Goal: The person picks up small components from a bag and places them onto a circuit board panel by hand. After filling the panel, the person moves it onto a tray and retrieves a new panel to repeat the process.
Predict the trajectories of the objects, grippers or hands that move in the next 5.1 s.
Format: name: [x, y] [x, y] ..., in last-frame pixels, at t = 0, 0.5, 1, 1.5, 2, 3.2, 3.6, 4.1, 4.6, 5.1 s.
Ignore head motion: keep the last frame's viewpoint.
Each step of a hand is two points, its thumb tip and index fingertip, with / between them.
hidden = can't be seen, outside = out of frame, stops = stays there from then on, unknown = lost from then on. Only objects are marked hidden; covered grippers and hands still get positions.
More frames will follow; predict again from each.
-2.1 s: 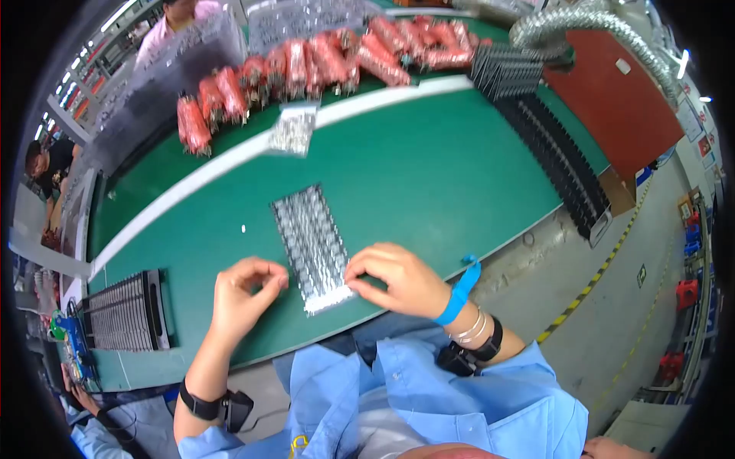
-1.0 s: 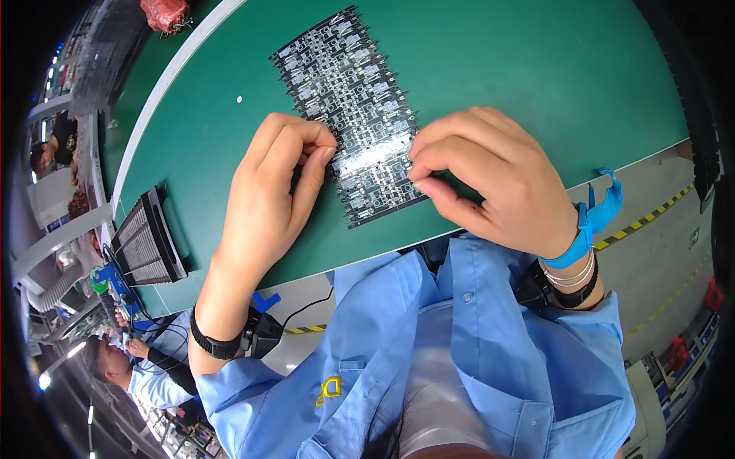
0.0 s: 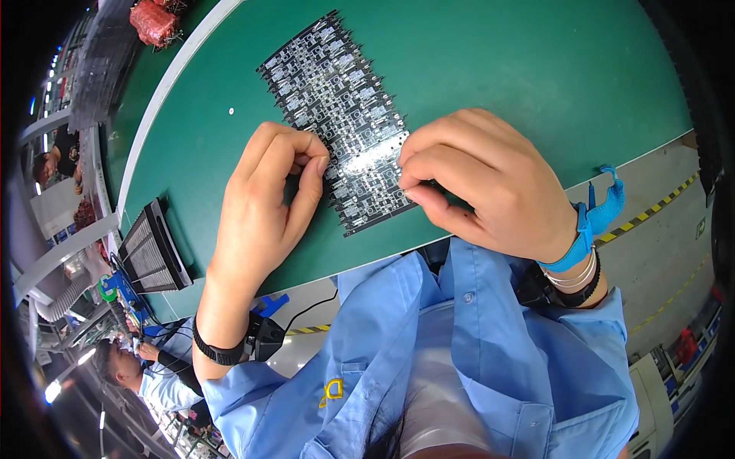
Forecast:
left hand: [316, 164]/[314, 155] [315, 163]/[314, 156] [317, 165]/[316, 157] [316, 164]/[316, 156] [321, 168]/[319, 161] [321, 159]/[316, 150] [322, 159]/[317, 150] [318, 165]/[318, 156] [324, 167]/[323, 154] [329, 210]/[324, 160]

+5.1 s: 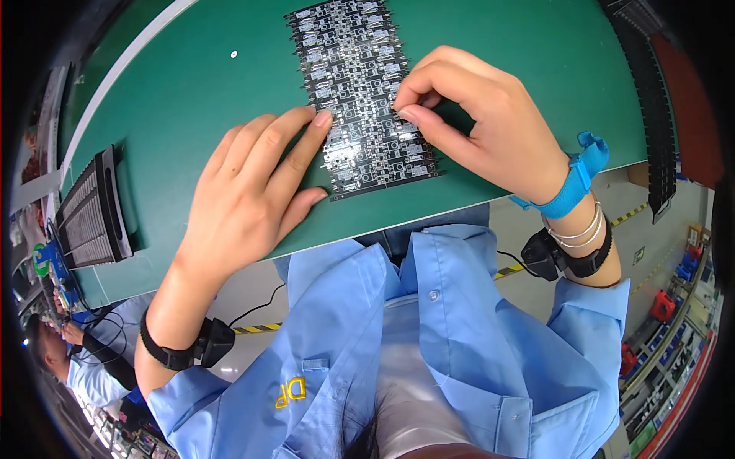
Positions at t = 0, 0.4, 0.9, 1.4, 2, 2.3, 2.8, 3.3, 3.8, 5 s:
left hand: [310, 181]/[323, 122] outside outside outside outside outside [321, 154]/[324, 142] [320, 151]/[325, 140] [326, 150]/[331, 135] [316, 148]/[322, 139]
right hand: [417, 113]/[411, 102] [419, 112]/[410, 104] [413, 117]/[400, 109] [414, 121]/[400, 109] [421, 129]/[399, 116] [450, 131]/[411, 117] outside outside outside outside

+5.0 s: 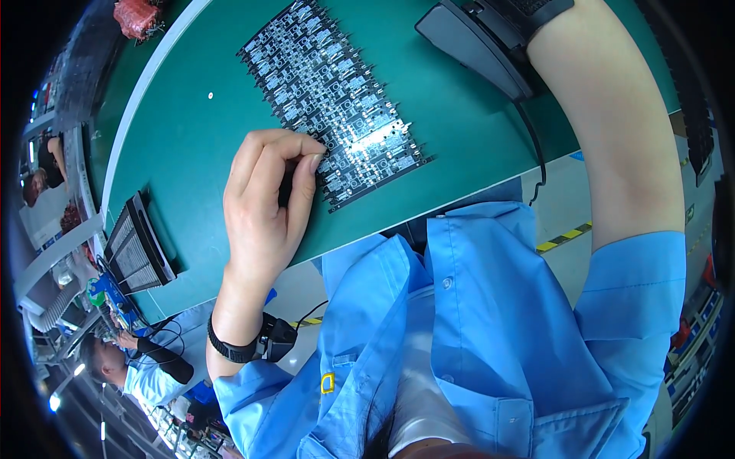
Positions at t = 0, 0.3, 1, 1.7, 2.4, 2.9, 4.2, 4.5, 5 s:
left hand: [309, 160]/[310, 152] [314, 158]/[315, 153] [293, 191]/[293, 148] [257, 141]/[242, 120] [258, 166]/[250, 153] [277, 170]/[281, 152] [287, 175]/[290, 167] [288, 176]/[287, 168] [323, 175]/[320, 165]
right hand: outside outside [405, 138]/[390, 127] [306, 96]/[302, 89] [414, 111]/[397, 106] [409, 108]/[395, 102] [437, 106]/[395, 112] [438, 101]/[397, 99] outside

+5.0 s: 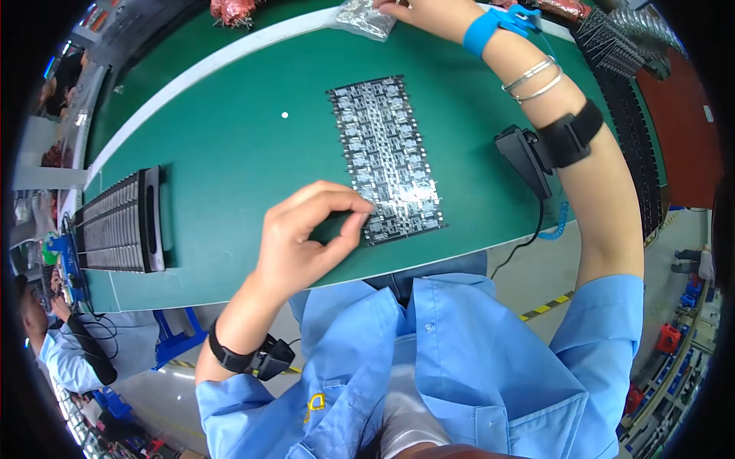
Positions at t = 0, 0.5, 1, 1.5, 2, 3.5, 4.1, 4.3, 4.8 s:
left hand: [359, 216]/[364, 207] [368, 217]/[370, 205] [365, 206]/[367, 196] [360, 212]/[365, 204] [370, 206]/[374, 199] [354, 209]/[367, 202] [332, 240]/[360, 214] [335, 241]/[355, 218] [356, 215]/[359, 207]
right hand: [386, 5]/[384, 0] [367, 8]/[365, 4] [371, 8]/[373, 7] [359, 5]/[365, 9] [410, 9]/[413, 1] [443, 211]/[448, 196] [446, 208]/[446, 193] [442, 211]/[438, 198] [435, 212]/[430, 201]

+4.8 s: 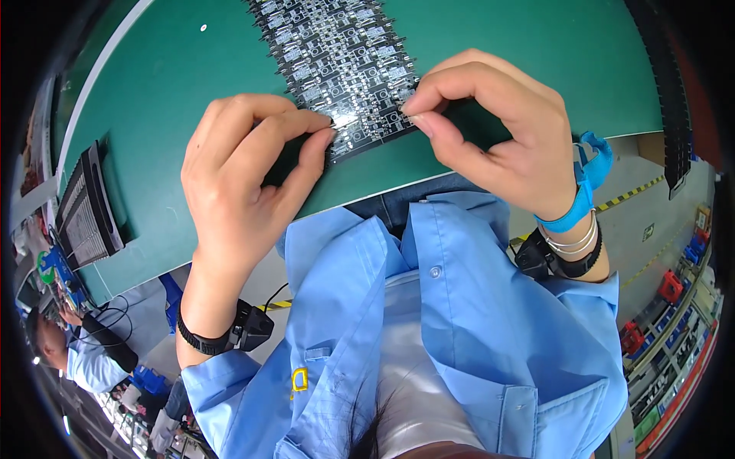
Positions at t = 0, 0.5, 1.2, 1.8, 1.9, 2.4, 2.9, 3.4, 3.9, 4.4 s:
left hand: [315, 136]/[314, 125] [309, 143]/[305, 128] [336, 158]/[333, 119] [257, 103]/[245, 82] [251, 115]/[240, 101] [236, 112]/[238, 72] [264, 122]/[268, 104] [285, 138]/[293, 122] [290, 138]/[293, 123] [310, 156]/[314, 139]
right hand: [426, 120]/[418, 105] [418, 123]/[411, 106] [391, 140]/[371, 120] [420, 89]/[397, 67] [425, 109]/[403, 85] [432, 101]/[412, 95] [424, 96]/[410, 87] [423, 96]/[412, 87] [417, 103]/[403, 92] [456, 124]/[411, 93]

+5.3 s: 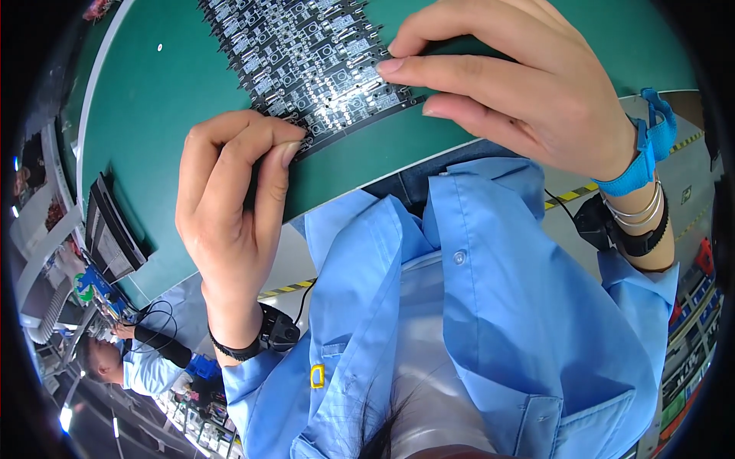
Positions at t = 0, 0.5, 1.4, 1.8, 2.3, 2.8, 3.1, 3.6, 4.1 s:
black circuit board panel: [301, 48] [301, 48] [301, 48] [301, 48] [301, 48] [301, 48] [301, 48] [254, 8] [101, 147]
right hand: [454, 120]/[414, 68] [455, 116]/[419, 65] [459, 114]/[430, 61] [457, 114]/[431, 63] [458, 110]/[431, 58] [455, 109]/[424, 58] [448, 91]/[406, 53] [472, 45]/[432, 10] [403, 64]/[367, 42]

